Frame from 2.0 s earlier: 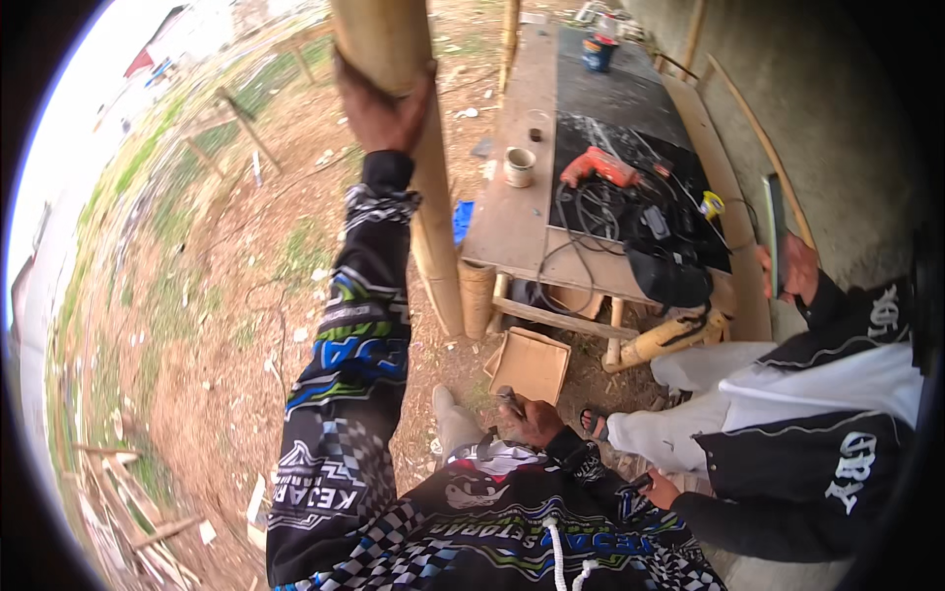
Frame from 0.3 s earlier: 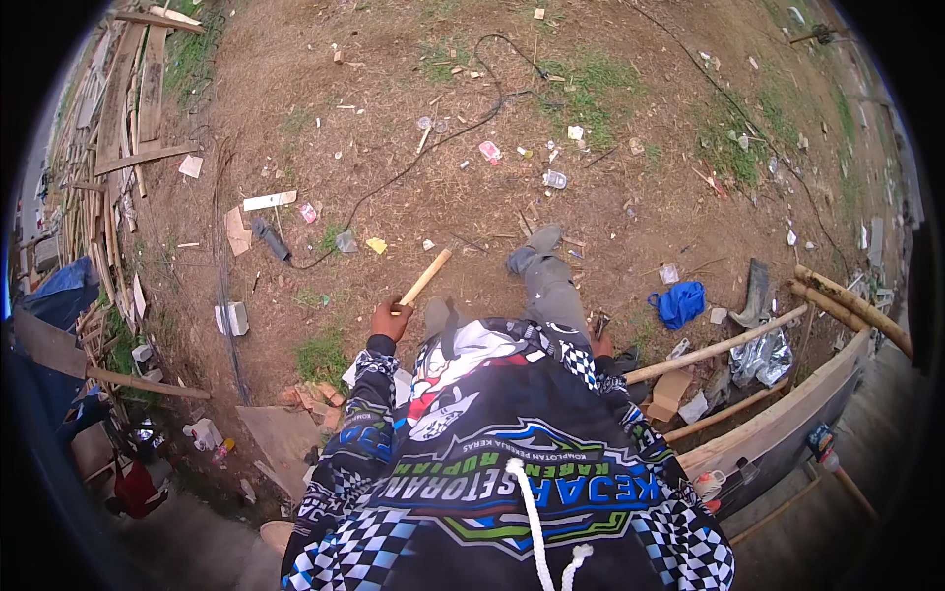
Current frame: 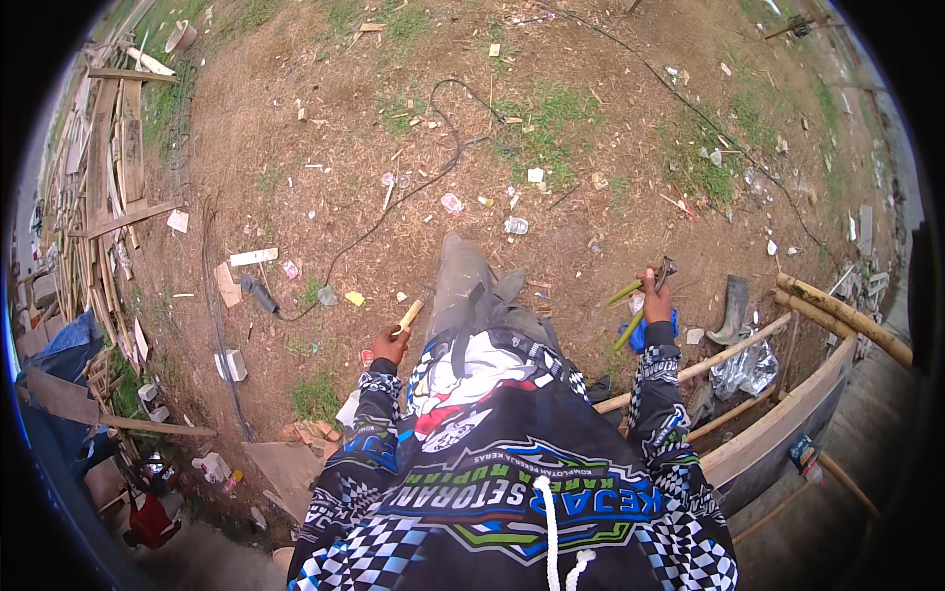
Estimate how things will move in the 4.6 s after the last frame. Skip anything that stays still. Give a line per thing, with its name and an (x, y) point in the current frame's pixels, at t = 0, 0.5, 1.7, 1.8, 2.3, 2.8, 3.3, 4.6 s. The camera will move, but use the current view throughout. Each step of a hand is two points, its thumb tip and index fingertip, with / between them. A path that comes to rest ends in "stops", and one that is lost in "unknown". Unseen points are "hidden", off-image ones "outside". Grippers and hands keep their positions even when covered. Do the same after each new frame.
pincers with yellow-green handles: (644, 295) (642, 222) (762, 94) (752, 92) (764, 73) (749, 26) (764, 52) (776, 74)
left hand: (408, 329)/(399, 328) (434, 164)/(429, 171) unknown
right hand: (647, 271)/(646, 267) (651, 201)/(651, 214) (761, 82)/(759, 89) (751, 83)/(750, 88) (765, 70)/(764, 74) (753, 26)/(751, 29) (768, 51)/(768, 57) (778, 69)/(777, 76)

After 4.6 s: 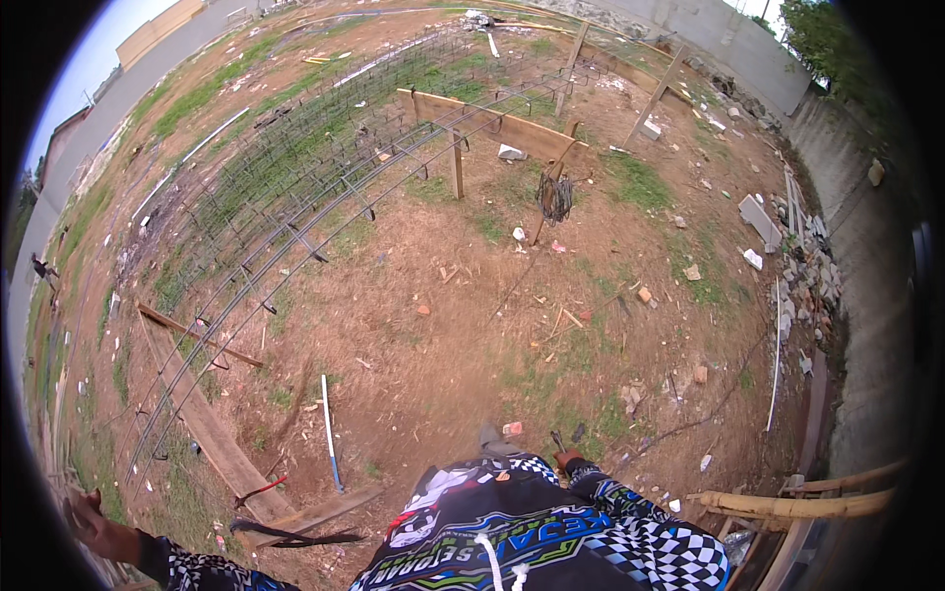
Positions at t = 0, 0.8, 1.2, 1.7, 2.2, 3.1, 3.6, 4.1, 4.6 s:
pincers with yellow-green handles: (560, 446) (560, 326) (574, 138) (547, 136) (542, 142) stops
thin piece of tie wire: hidden hidden hidden hidden hidden (523, 172) (641, 169) (653, 142) hidden
left hand: (93, 478)/(85, 474) (412, 307)/(413, 304) (419, 269)/(418, 264) (474, 247)/(468, 244) (521, 178)/(517, 177) (518, 159)/(520, 166) (639, 156)/(641, 165) (646, 126)/(648, 133) (605, 78)/(601, 83)
right hand: (555, 453)/(558, 461) (560, 311)/(563, 316) (571, 125)/(577, 131) (544, 131)/(551, 129) (511, 146)/(498, 157) (528, 174)/(530, 191) (644, 176)/(638, 182) (659, 147)/(657, 155) (681, 165)/(682, 172)

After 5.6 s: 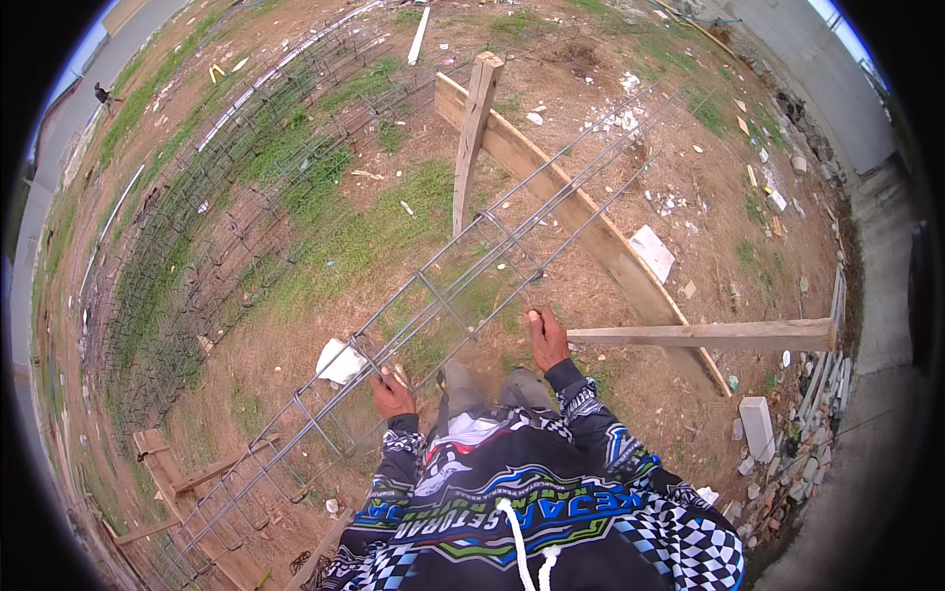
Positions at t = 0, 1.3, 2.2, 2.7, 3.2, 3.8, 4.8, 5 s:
left hand: (385, 370)/(387, 379) (647, 299)/(641, 319) (613, 329)/(609, 324) (538, 376)/(529, 364) (529, 508)/(518, 508) outside outside outside
right hand: (539, 312)/(540, 308) (665, 235)/(661, 232) (620, 269)/(626, 262) (622, 265)/(634, 248) (579, 334)/(578, 300) (467, 462)/(466, 451) outside outside

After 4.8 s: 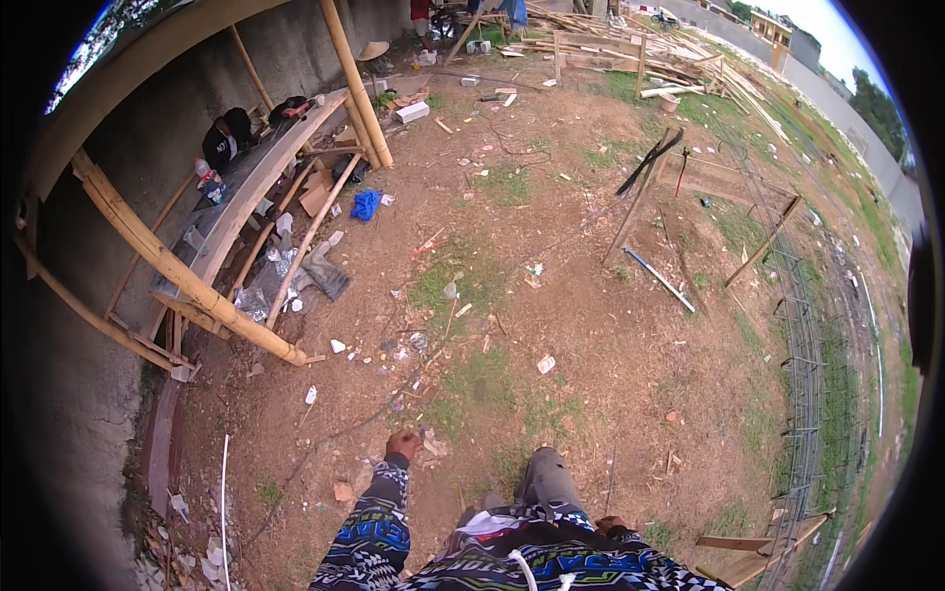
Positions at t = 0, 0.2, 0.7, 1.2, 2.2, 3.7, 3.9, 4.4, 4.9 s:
left hand: (423, 437)/(423, 440) (470, 321)/(465, 330) (451, 312)/(446, 320) (448, 131)/(447, 135) (421, 91)/(421, 92) (432, 40)/(431, 40) (439, 45)/(438, 47) (434, 48)/(434, 50) (422, 47)/(423, 49)
right hand: (597, 522)/(597, 524) (602, 471)/(602, 477) (555, 192)/(557, 197) (549, 182)/(550, 190) (497, 102)/(498, 106) (475, 59)/(476, 61) (473, 55)/(475, 56) (462, 39)/(462, 40) (460, 44)/(461, 45)

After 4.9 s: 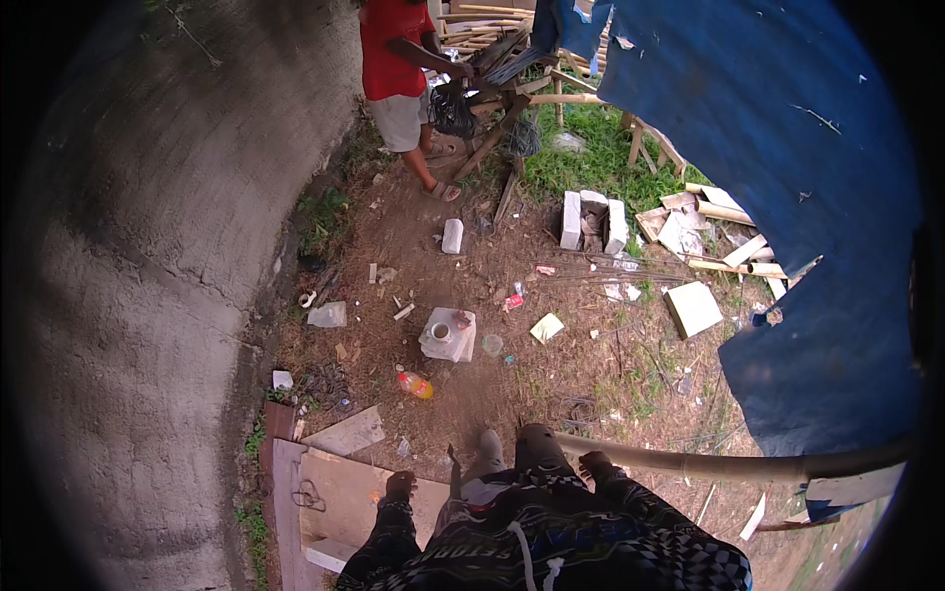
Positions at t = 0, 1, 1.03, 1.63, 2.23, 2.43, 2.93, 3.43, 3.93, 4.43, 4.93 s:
left hand: (411, 472)/(413, 473) (504, 332)/(504, 338) (498, 328)/(499, 334) (458, 260)/(459, 265) (494, 259)/(492, 265) (501, 246)/(499, 253) (510, 242)/(507, 250) (514, 243)/(512, 252) (524, 251)/(521, 260) (531, 251)/(528, 257) (540, 258)/(537, 266)
right hand: (577, 459)/(577, 463) (632, 312)/(632, 318) (625, 305)/(625, 310) (553, 227)/(557, 231) (531, 158)/(537, 157) (535, 150)/(542, 147) (530, 127)/(534, 132) (524, 134)/(529, 126) (527, 132)/(525, 129) (526, 135)/(525, 131) (526, 127)/(523, 124)

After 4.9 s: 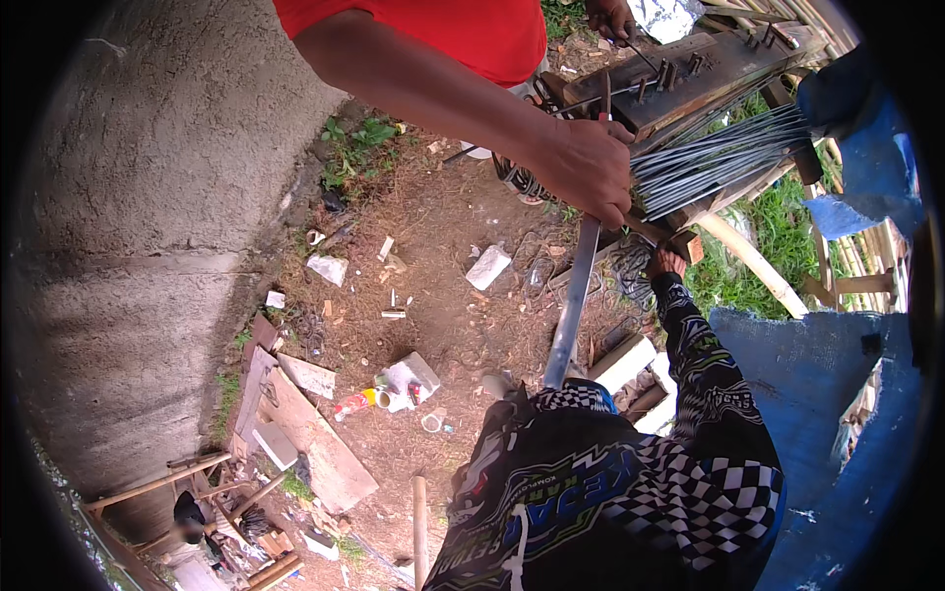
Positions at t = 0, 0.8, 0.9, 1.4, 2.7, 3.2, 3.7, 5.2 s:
bundle of bent steel stirrups: (636, 273) (624, 281) (604, 288) (386, 507) (290, 484) hidden hidden hidden
left hand: (473, 462)/(471, 457) (482, 448)/(482, 447) (480, 452)/(479, 451) (401, 518)/(414, 499) (368, 560)/(373, 552) (385, 578)/(391, 571) outside outside
right hand: (657, 264)/(662, 249) (630, 277)/(642, 251) (605, 290)/(605, 265) (405, 509)/(391, 504) (285, 491)/(286, 486) (288, 519)/(288, 514) (298, 537)/(297, 531) outside

